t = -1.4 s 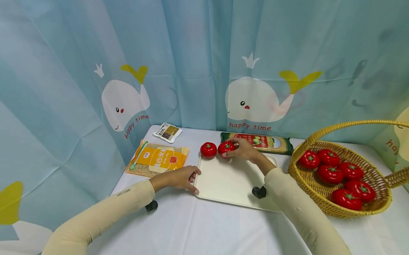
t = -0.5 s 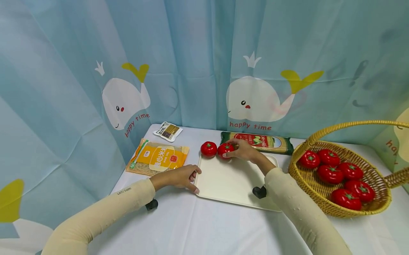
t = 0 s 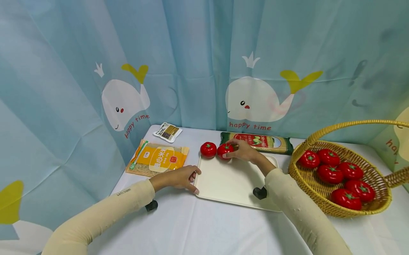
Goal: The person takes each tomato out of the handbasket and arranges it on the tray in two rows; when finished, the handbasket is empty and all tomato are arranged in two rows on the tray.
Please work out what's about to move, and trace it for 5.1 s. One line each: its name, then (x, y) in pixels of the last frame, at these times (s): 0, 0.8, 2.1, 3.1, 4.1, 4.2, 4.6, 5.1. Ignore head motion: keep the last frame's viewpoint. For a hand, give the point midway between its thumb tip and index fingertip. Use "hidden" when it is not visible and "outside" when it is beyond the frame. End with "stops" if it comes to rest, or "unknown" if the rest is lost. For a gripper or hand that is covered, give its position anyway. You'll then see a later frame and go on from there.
right hand: (233, 149) (233, 149) (239, 149) (280, 165) (327, 160) (328, 157) (328, 151) (323, 151)

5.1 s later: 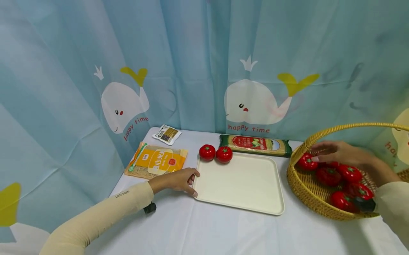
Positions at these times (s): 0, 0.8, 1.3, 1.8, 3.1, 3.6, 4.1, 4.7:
red tomato: (309, 161) (309, 161) (308, 162) (306, 164) (308, 161) (315, 154) (316, 158) (320, 162)
right hand: (321, 153) (315, 155) (314, 157) (310, 161) (311, 159) (319, 153) (323, 156) (327, 160)

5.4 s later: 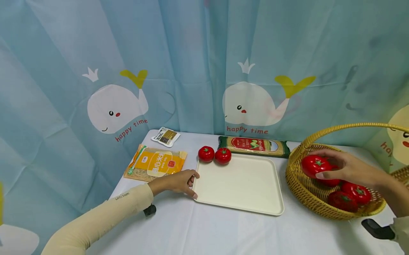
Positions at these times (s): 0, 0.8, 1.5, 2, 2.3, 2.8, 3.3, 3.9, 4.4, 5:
red tomato: (316, 166) (299, 167) (285, 167) (270, 163) (264, 159) (253, 153) (248, 151) (246, 152) (242, 155) (241, 157)
right hand: (322, 163) (306, 166) (290, 166) (276, 161) (269, 158) (259, 152) (253, 150) (251, 150) (247, 154) (247, 155)

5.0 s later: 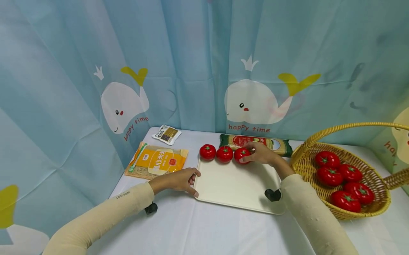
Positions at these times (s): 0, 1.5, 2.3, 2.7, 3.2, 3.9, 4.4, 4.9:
right hand: (249, 154) (249, 155) (248, 155) (250, 155) (251, 156) (265, 167) (284, 172) (313, 167)

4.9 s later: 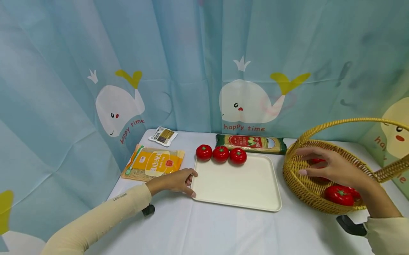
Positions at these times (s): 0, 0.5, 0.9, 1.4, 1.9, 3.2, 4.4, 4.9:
right hand: (306, 163) (324, 156) (327, 148) (325, 144) (326, 149) (325, 155) (325, 151) (324, 149)

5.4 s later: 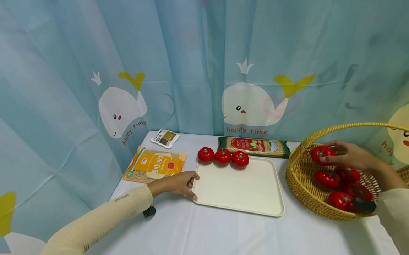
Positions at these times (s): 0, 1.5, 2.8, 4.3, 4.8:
red tomato: (323, 156) (322, 167) (313, 175) (278, 170) (270, 167)
right hand: (330, 152) (329, 161) (321, 173) (286, 167) (277, 164)

